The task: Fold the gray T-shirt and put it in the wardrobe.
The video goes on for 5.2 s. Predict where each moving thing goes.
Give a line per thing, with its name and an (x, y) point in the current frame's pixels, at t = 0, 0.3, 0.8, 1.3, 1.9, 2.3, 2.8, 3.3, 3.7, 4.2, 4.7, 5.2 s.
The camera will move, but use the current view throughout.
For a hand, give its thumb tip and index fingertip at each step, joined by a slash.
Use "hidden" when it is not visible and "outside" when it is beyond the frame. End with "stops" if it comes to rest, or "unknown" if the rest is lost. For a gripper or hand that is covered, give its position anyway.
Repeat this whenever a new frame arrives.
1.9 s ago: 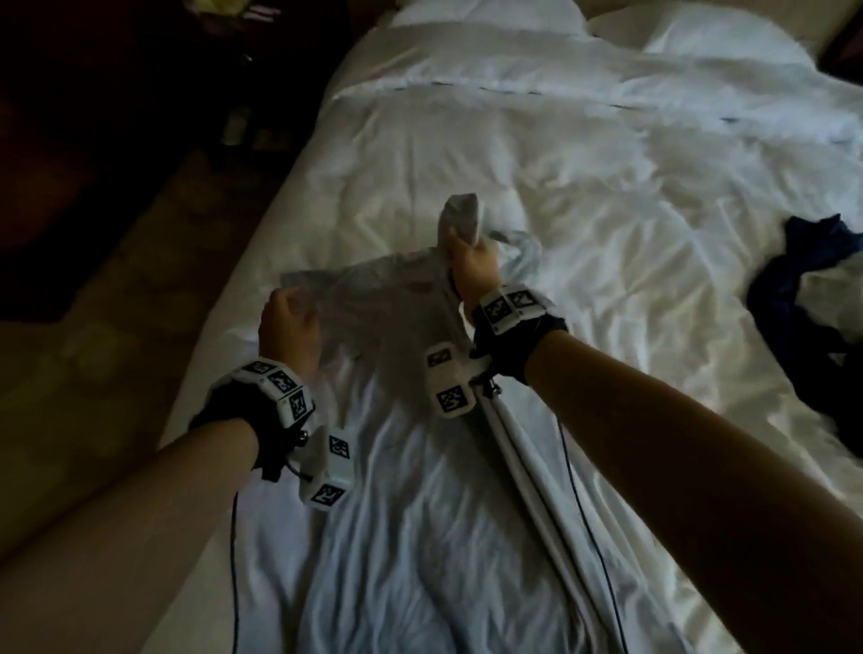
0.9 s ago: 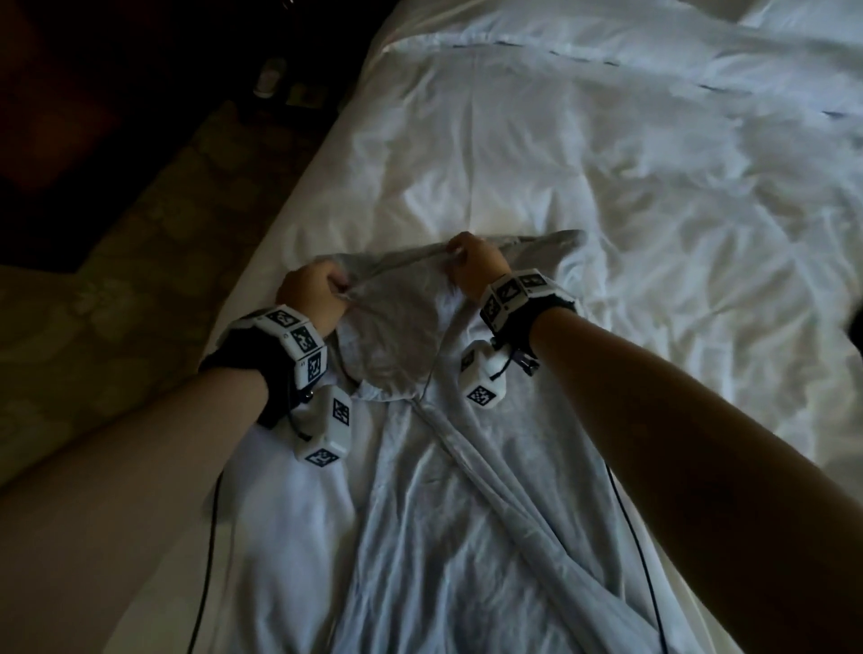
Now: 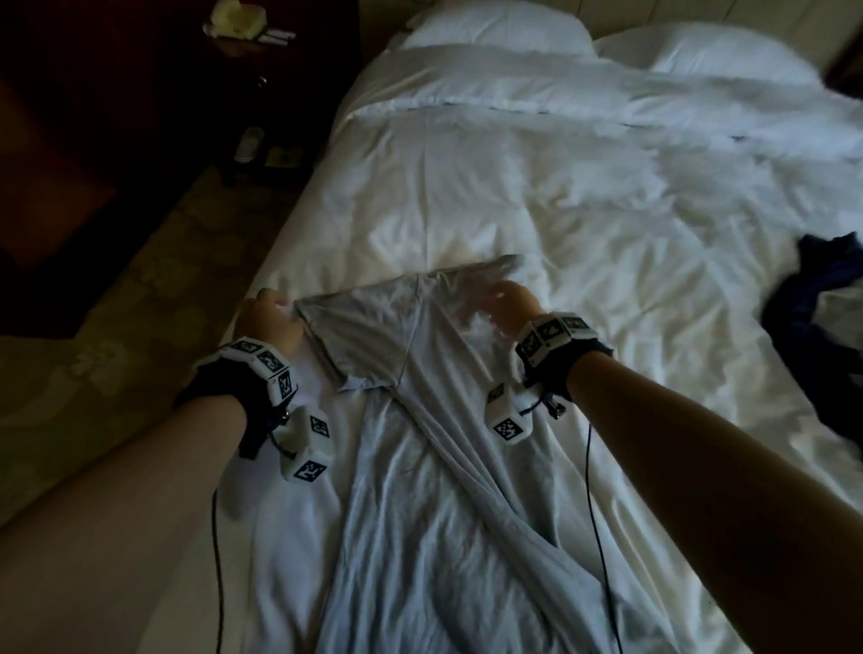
gray T-shirt: (452, 458) (452, 458) (451, 470) (430, 469) (434, 485) (434, 485) (447, 432) (436, 423) (434, 414) (432, 434) (446, 437) (439, 442)
left hand: (293, 318)/(286, 305) (317, 345)/(317, 349) (364, 479)/(366, 481) (286, 509)/(281, 530) (284, 504)/(277, 525) (329, 410)/(330, 432) (366, 330)/(351, 334) (330, 324)/(323, 308) (315, 307)/(312, 298) (336, 322)/(316, 312) (410, 296)/(398, 270) (396, 300)/(377, 290)
right hand: (484, 301)/(486, 298) (528, 394)/(525, 393) (591, 573)/(607, 563) (394, 639)/outside (352, 582)/(356, 638) (510, 376)/(511, 388) (498, 293)/(500, 319) (508, 292)/(504, 306) (514, 277)/(522, 280) (439, 319)/(455, 296) (482, 297)/(478, 305) (518, 293)/(534, 292)

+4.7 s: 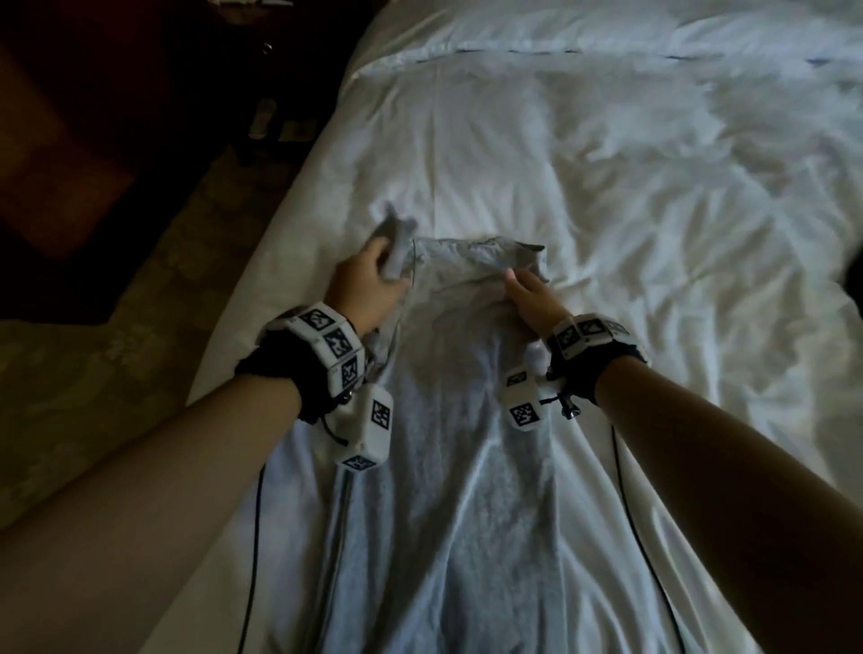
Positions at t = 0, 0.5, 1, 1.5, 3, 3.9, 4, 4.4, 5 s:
gray T-shirt: (452, 432) (449, 433) (453, 413) (451, 472) (442, 504) (446, 459) (446, 473) (438, 572) (434, 574)
left hand: (407, 271)/(394, 241) (397, 276)/(377, 264) (398, 258)/(400, 251) (369, 316)/(376, 296) (392, 357)/(386, 354) (386, 292)/(373, 262) (383, 297)/(375, 259) (365, 417)/(385, 375) (406, 424)/(399, 399)
right hand: (495, 268)/(493, 277) (538, 262)/(559, 260) (532, 240)/(522, 241) (588, 320)/(583, 298) (505, 352)/(524, 349) (531, 285)/(534, 271) (543, 282)/(547, 273) (577, 402)/(552, 385) (507, 423)/(503, 400)

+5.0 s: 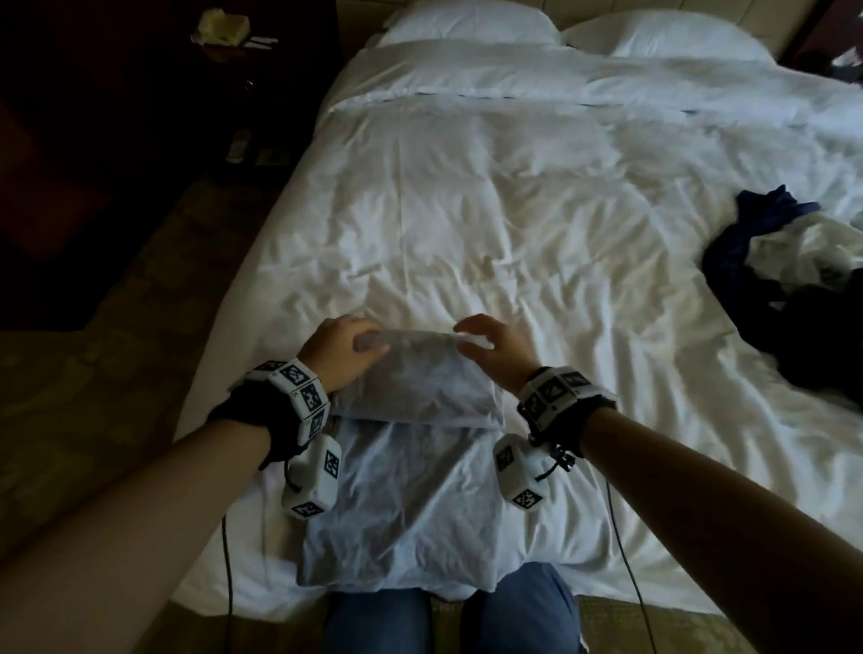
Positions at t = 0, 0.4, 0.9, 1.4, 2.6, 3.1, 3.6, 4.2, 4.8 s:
gray T-shirt: (407, 452) (409, 455) (407, 457) (421, 353) (419, 397) (425, 390) (426, 392) (421, 406) (420, 403)
left hand: (385, 345)/(379, 332) (397, 372)/(387, 345) (370, 354)/(352, 331) (375, 272)/(362, 261) (365, 371)/(359, 379) (372, 381)/(354, 359) (373, 382)/(351, 352) (411, 386)/(407, 347) (415, 381)/(401, 341)
right hand: (457, 343)/(454, 330) (439, 374)/(451, 340) (462, 348)/(466, 347) (480, 254)/(475, 254) (474, 390)/(493, 415) (488, 405)/(487, 405) (494, 401)/(485, 408) (423, 394)/(430, 353) (428, 387)/(447, 347)

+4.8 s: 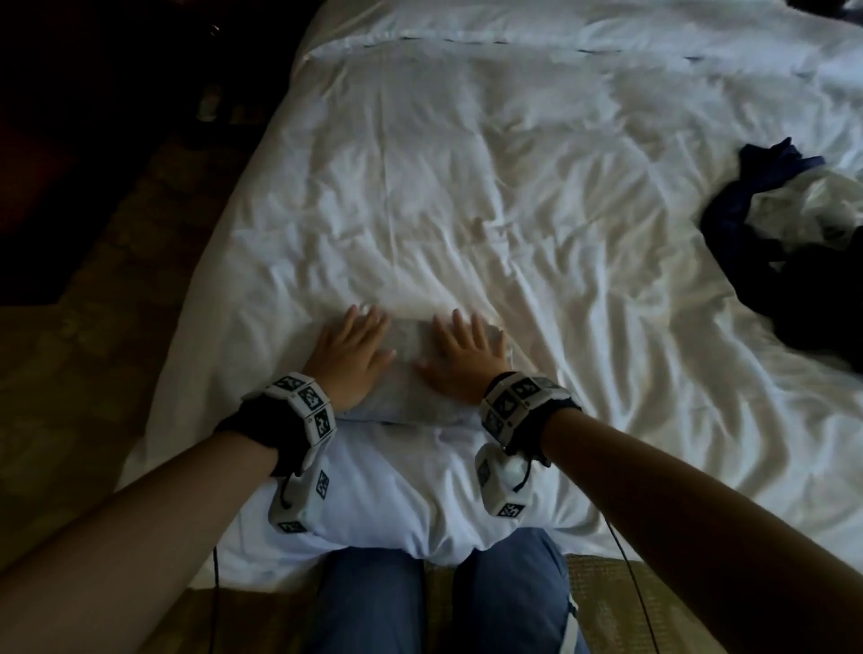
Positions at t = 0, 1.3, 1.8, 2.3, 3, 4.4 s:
gray T-shirt: (407, 373) (131, 12) hidden hidden hidden hidden
left hand: (401, 351)/(386, 310) outside unknown
right hand: (416, 357)/(435, 315) outside unknown

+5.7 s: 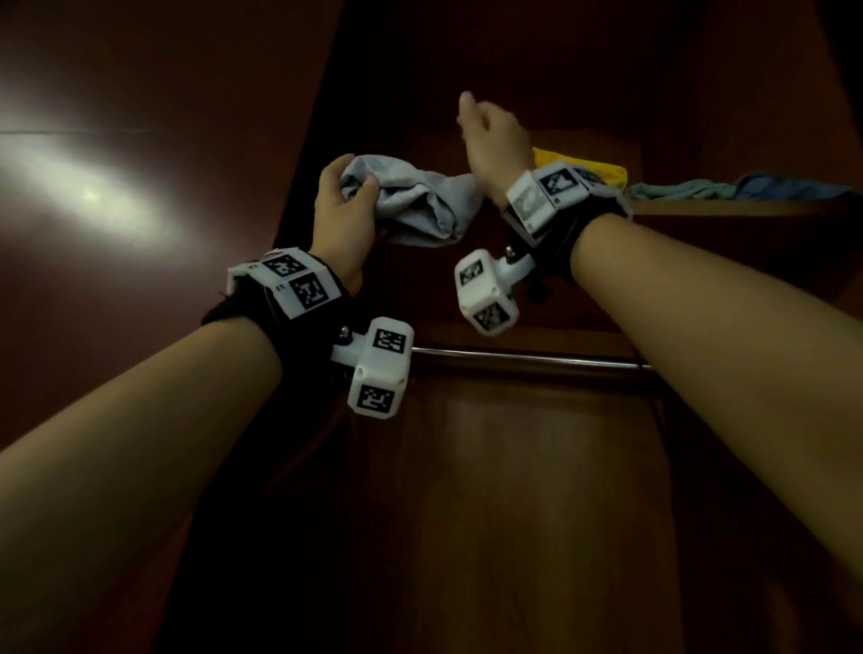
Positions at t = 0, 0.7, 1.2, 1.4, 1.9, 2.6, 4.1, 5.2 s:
gray T-shirt: (411, 198) (398, 174) (433, 166) (429, 162) (459, 171) (449, 174) (473, 177) (441, 181)
yellow garment: (583, 166) (583, 166) (583, 166) (583, 166) (607, 182) (543, 178) (534, 182) (537, 186)
left hand: (369, 178)/(355, 160) (387, 203)/(356, 151) (418, 217)/(388, 155) (397, 207)/(372, 144) (424, 183)/(431, 134) (499, 197)/(494, 150) (498, 204)/(470, 155) (419, 223)/(384, 174)
right hand: (468, 90)/(454, 133) (460, 195)/(446, 141) (439, 235)/(443, 181) (426, 221)/(430, 180) (509, 177)/(514, 167) (540, 181)/(552, 161) (520, 175)/(531, 148) (527, 183)/(550, 168)

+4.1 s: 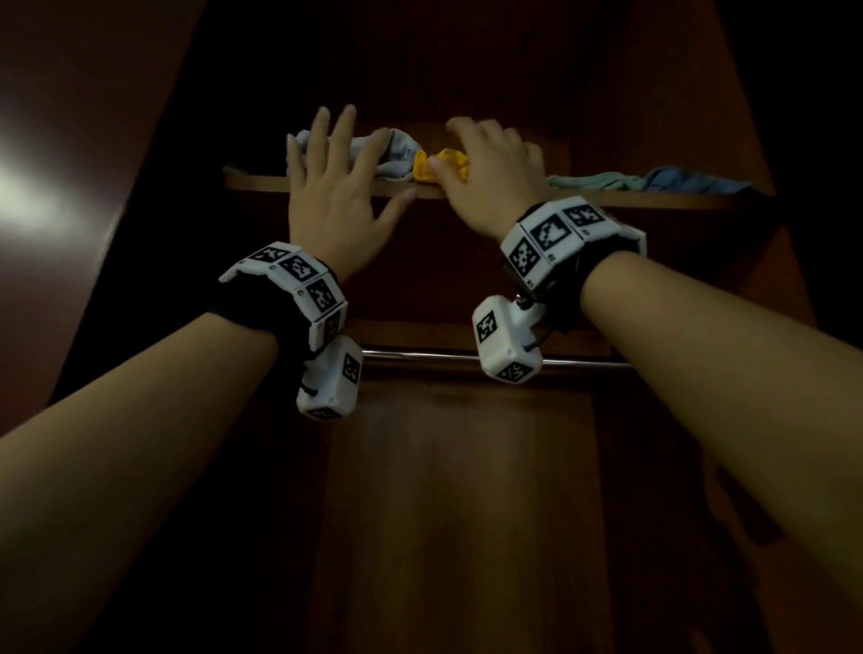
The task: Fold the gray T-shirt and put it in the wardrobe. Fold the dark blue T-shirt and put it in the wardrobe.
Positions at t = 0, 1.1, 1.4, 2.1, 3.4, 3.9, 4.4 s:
gray T-shirt: (378, 154) (343, 157) (343, 157) hidden hidden hidden hidden
left hand: (409, 187)/(378, 132) (320, 206)/(277, 148) (377, 222)/(354, 190) outside unknown
right hand: (432, 155)/(445, 127) (439, 164)/(467, 151) (466, 180)/(486, 154) outside unknown

